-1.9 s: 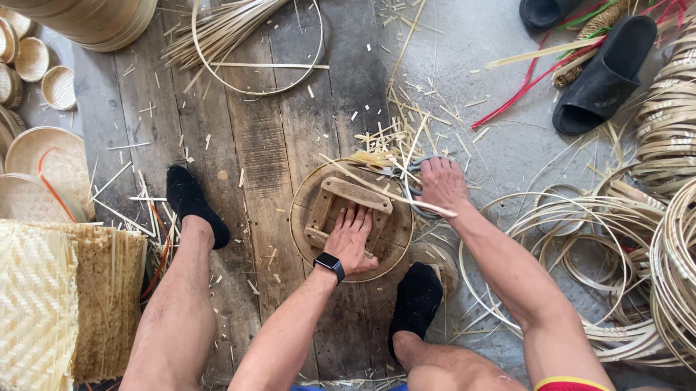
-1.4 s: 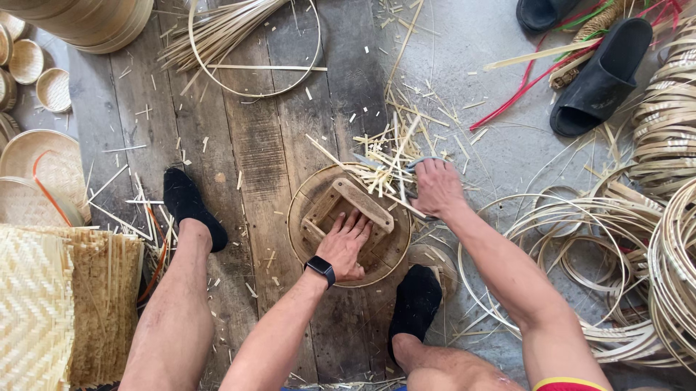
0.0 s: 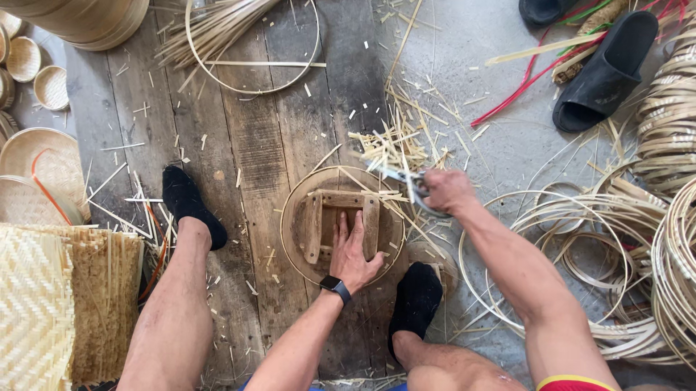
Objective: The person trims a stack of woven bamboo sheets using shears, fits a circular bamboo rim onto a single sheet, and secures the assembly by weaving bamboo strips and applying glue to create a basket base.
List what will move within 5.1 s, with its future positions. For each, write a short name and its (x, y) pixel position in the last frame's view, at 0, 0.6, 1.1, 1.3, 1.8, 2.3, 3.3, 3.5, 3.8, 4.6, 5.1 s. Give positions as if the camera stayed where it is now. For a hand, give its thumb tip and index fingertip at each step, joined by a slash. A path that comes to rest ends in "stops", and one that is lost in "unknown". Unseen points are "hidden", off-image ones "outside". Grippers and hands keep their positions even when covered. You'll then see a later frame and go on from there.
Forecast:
metal shears: (413, 182) (467, 164) stops
round woven bamboo tray: (343, 227) (343, 226) (345, 230) (348, 231) (351, 229) (351, 231) (353, 215) stops
thin bamboo hoop: (252, 33) (252, 33) (252, 33) (252, 33) (252, 33) (252, 33) (252, 33) (252, 33) (252, 33) (256, 23) (272, 9)
left hand: (382, 253)/(356, 209) (354, 162)/(350, 153) (377, 175)/(368, 170) (379, 174)/(370, 170) (387, 171)/(374, 169) (316, 183)/(311, 183) (314, 238)/(307, 239) (333, 259)/(328, 257) (334, 261)/(328, 260) (274, 95)/(276, 87) (287, 61)/(292, 64)
right hand: (427, 189)/(435, 186) (395, 204)/(400, 189) (399, 205)/(402, 203) (401, 204)/(403, 204) (401, 200)/(406, 206) (406, 223)/(410, 221) (411, 220)/(413, 212) (409, 226)/(411, 225) (410, 226)/(413, 228) (410, 238)/(411, 249) (411, 234)/(413, 246)

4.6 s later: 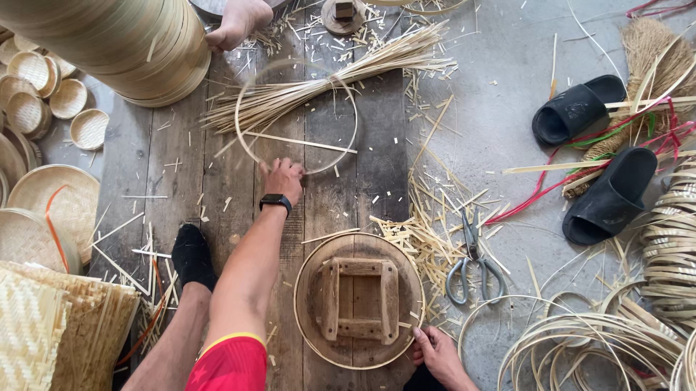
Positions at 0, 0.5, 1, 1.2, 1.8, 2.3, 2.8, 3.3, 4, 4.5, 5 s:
round wooden mold with square base: (360, 300) (360, 300) (360, 300) (360, 300) (360, 300) (376, 327) (465, 323) (437, 351) (362, 308) (356, 296) (384, 320)
round woven bamboo tray: (360, 301) (362, 301) (359, 308) (359, 308) (360, 300) (360, 334) (305, 287) (286, 267) (157, 207) (187, 214) (187, 214)
thin bamboo hoop: (297, 117) (316, 110) (285, 228) (369, 265) (476, 255) (479, 247) (479, 247) (479, 247) (479, 247) (479, 247) (494, 244)
left hand: (299, 175)/(302, 167) (319, 151)/(323, 154) (304, 294)/(301, 289) (344, 347)/(352, 340) (299, 306)/(297, 304) (331, 369)/(322, 333) (246, 274)/(234, 268) (349, 284)/(344, 263) (198, 253)/(181, 239) (306, 281)/(290, 279) (372, 301)/(361, 270)
right hand: (415, 332)/(415, 343) (416, 327)/(417, 340) (419, 326)/(425, 321) (422, 332)/(418, 326) (440, 317)/(435, 311) (366, 334)/(372, 316) (495, 356)/(479, 325) (479, 355)/(453, 318) (396, 319)/(381, 319) (428, 306)/(432, 297) (502, 307)/(498, 293)

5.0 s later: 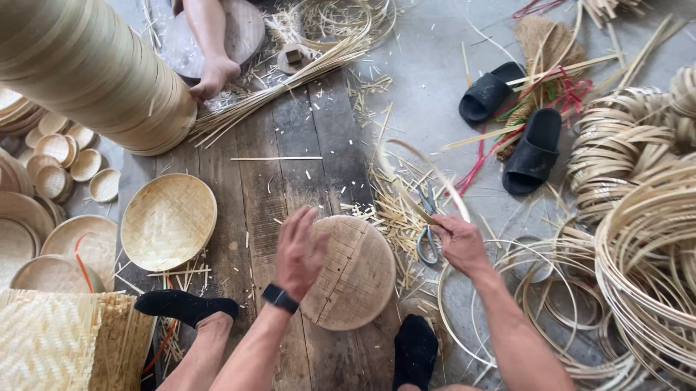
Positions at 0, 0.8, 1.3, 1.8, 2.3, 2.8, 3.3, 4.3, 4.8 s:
metal shears: (428, 223) (428, 223) (428, 223) (428, 223) (428, 223) (428, 223) (428, 223) (431, 223) (469, 225)
thin bamboo hoop: (424, 190) (429, 213) (432, 232) (486, 284) (483, 275) (480, 273) (480, 271) (426, 147) (424, 150)
white glue bottle with red cap: hidden hidden outside outside (595, 381) (585, 384) (585, 369) (440, 171) (425, 157)
right hand: (436, 232)/(431, 222) outside unknown

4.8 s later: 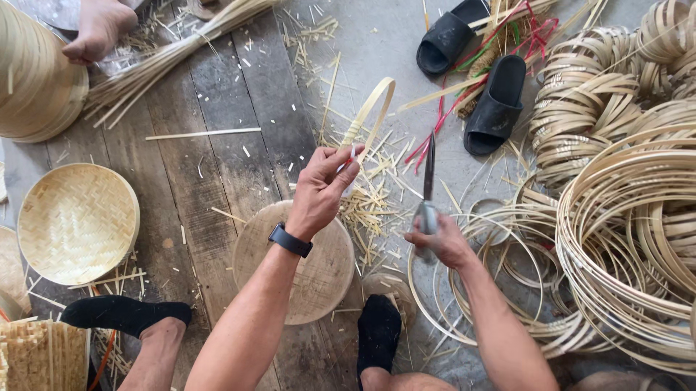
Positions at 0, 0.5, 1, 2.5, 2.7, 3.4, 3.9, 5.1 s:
metal shears: (427, 204) (430, 214) (426, 219) (417, 217) (398, 205) (392, 211) stops
thin bamboo hoop: (369, 126) (368, 130) (372, 130) (363, 129) (348, 122) (390, 156) (401, 161) (407, 160)
white glue bottle with red cap: (350, 165) (343, 183) (343, 184) (349, 183) (346, 182) (429, 183) (442, 196) (461, 184)
left hand: (356, 166)/(359, 146) (366, 180)/(363, 160) (368, 179)/(363, 163) (364, 184)/(361, 172) (363, 184)/(359, 173) (356, 183)/(352, 164) (358, 192)/(357, 176) (359, 195)/(358, 178)
right hand: (409, 232)/(416, 227) (422, 241)/(448, 226) (419, 241)/(450, 245) (393, 231)/(405, 241) (379, 224)/(397, 218) (421, 196)/(426, 173) (432, 201)/(435, 175) (456, 192)/(450, 176)

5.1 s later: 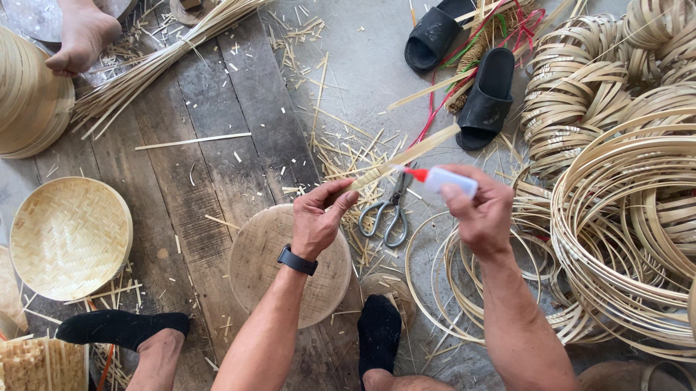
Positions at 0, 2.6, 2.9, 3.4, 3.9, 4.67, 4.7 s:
thin bamboo hoop: (400, 159) (421, 159) stops
tied bundle of bamboo strips: (171, 54) (171, 54) (171, 54) (171, 54) (202, 65) hidden hidden
left hand: (353, 196)/(351, 180) (268, 270)/(235, 263) (240, 243)/(202, 244) (248, 210)/(177, 224) (247, 209)/(182, 226) (250, 204)/(187, 218) (250, 204)/(186, 218)
right hand: (447, 189)/(441, 173) (617, 362)/(631, 356) (418, 273)/(413, 261) (222, 89)/(210, 58) (234, 75)/(240, 69) unknown

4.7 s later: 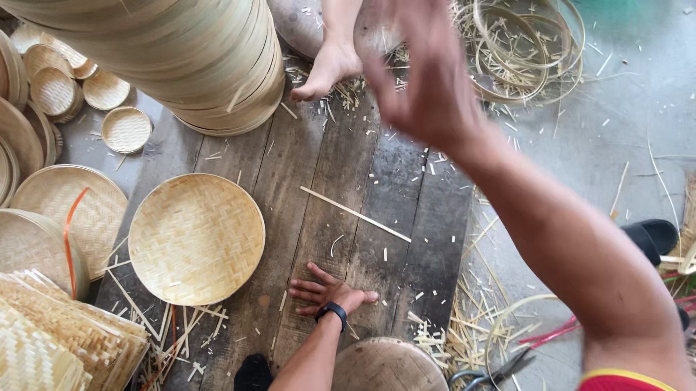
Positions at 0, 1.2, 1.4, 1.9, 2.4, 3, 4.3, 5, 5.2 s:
square woven bamboo sheet: (35, 353) (35, 353) (35, 353) outside outside (390, 381) outside (362, 341) (364, 342)
left hand: (375, 295)/(304, 266) outside/(227, 390) outside outside outside outside outside outside/(296, 375) outside/(290, 368)
right hand: (380, 114)/(390, 85) outside outside outside outside outside outside outside outside

